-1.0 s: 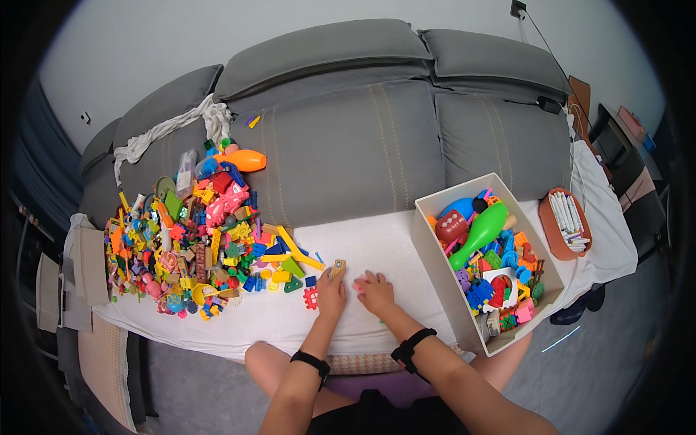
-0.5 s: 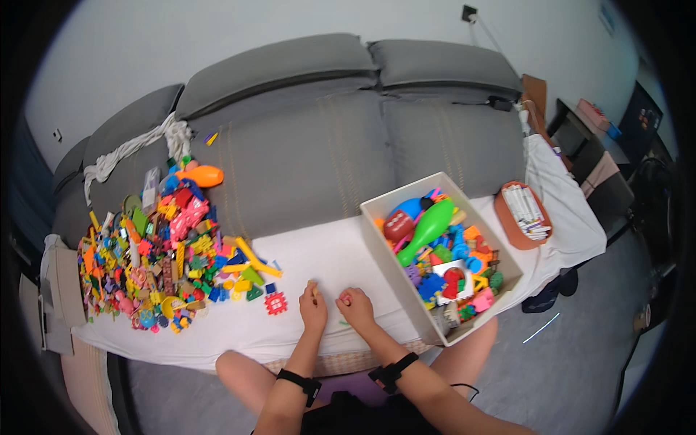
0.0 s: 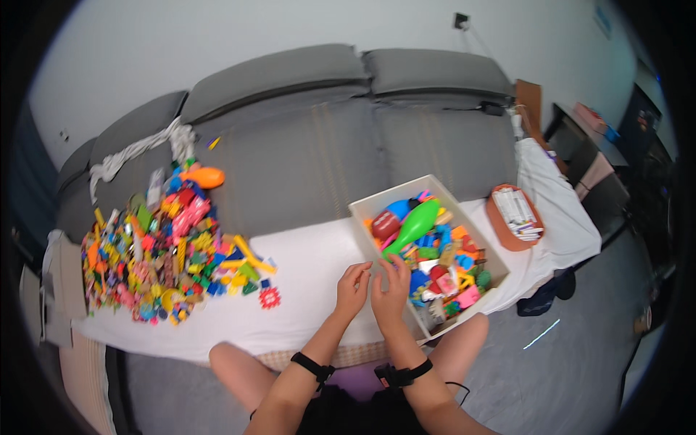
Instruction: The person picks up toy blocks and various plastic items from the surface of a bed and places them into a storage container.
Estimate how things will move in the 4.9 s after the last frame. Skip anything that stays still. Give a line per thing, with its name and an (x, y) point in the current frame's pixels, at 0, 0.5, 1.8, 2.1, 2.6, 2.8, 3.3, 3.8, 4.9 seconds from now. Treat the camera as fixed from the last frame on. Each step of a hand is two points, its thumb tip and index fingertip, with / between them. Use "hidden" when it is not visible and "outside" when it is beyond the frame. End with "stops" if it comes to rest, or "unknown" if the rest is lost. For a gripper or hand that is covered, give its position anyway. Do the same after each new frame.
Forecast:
red toothed square piece: (270, 297) (275, 295) (335, 275) (369, 268) (418, 258) stops
long yellow Y-shaped piece: (248, 258) (248, 258) (376, 249) (448, 283) stops
lime green block: (249, 272) (249, 272) (249, 272) (249, 272) (249, 272) (248, 280) (265, 283) (318, 307) (443, 230)
long dark blue piece: hidden hidden (248, 256) (248, 256) (248, 256) (248, 256) (253, 258) (324, 277) (446, 266)
round red piece: hidden hidden (247, 270) (247, 270) (247, 270) (247, 270) hidden hidden (309, 290)
small orange piece: hidden hidden hidden hidden hidden hidden hidden (311, 291) (300, 277)
small cream block: hidden hidden hidden hidden hidden hidden (262, 272) (330, 294) (322, 296)
small dark blue block: (264, 283) (267, 284) (319, 259) hidden hidden hidden hidden hidden hidden
left hand: (365, 274)/(369, 263) (282, 296)/(267, 282) (321, 257)/(325, 260) (380, 236)/(385, 233) (259, 288)/(240, 280) (264, 287)/(231, 272) (274, 292)/(255, 265) (324, 316)/(313, 294) (317, 298)/(310, 291)
right hand: (378, 274)/(382, 261) (321, 309)/(319, 302) (346, 279)/(342, 289) (399, 275)/(390, 274) (283, 287)/(284, 271) (272, 278)/(272, 252) (272, 282)/(261, 272) (327, 302)/(323, 288) (335, 292)/(332, 279)

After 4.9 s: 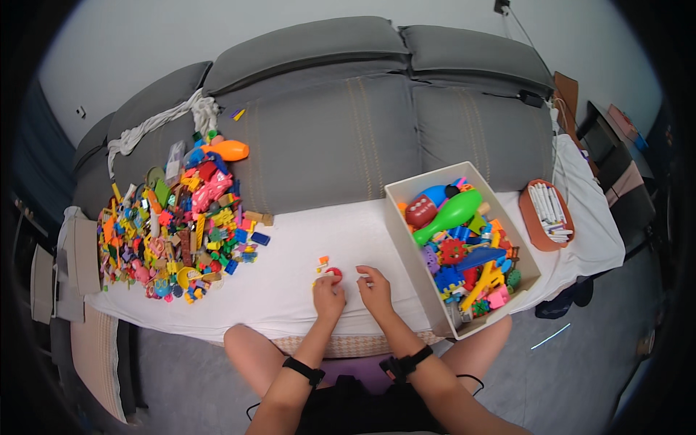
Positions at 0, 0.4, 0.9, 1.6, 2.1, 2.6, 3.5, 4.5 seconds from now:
beige storage box: (461, 248) (461, 248) (461, 248) (461, 248) (461, 248) (461, 248) (461, 248) (491, 231)
long yellow Y-shaped piece: (478, 287) (478, 287) (478, 287) (478, 287) (478, 287) (478, 287) (486, 280) (507, 267)
dark green triangle: (270, 270) (270, 270) (270, 270) (270, 270) (270, 270) (345, 299) (467, 262) (467, 262)
round red piece: (334, 274) (345, 278) (370, 280) (474, 238) stops
yellow brick: hidden (318, 290) (329, 282) (444, 233) stops
thin light blue stick: hidden (377, 276) (377, 276) (377, 276) (373, 287) (368, 298) hidden hidden
small orange piece: (324, 260) (324, 260) (324, 260) (324, 260) (331, 275) hidden hidden hidden
small cream block: (346, 280) (342, 281) (378, 259) (378, 259) (372, 271) (373, 282) hidden hidden
left hand: (342, 284)/(335, 275) (326, 297)/(314, 283) (335, 287)/(319, 278) (357, 267)/(357, 260) (333, 278)/(335, 274) (356, 301)/(345, 295) (447, 279)/(442, 260) (474, 269)/(458, 257)
right hand: (362, 279)/(360, 265) (342, 287)/(347, 271) (369, 277)/(370, 283) (389, 277)/(391, 265) (367, 276)/(370, 263) (370, 287)/(372, 280) (504, 269)/(503, 251) (552, 251)/(555, 245)

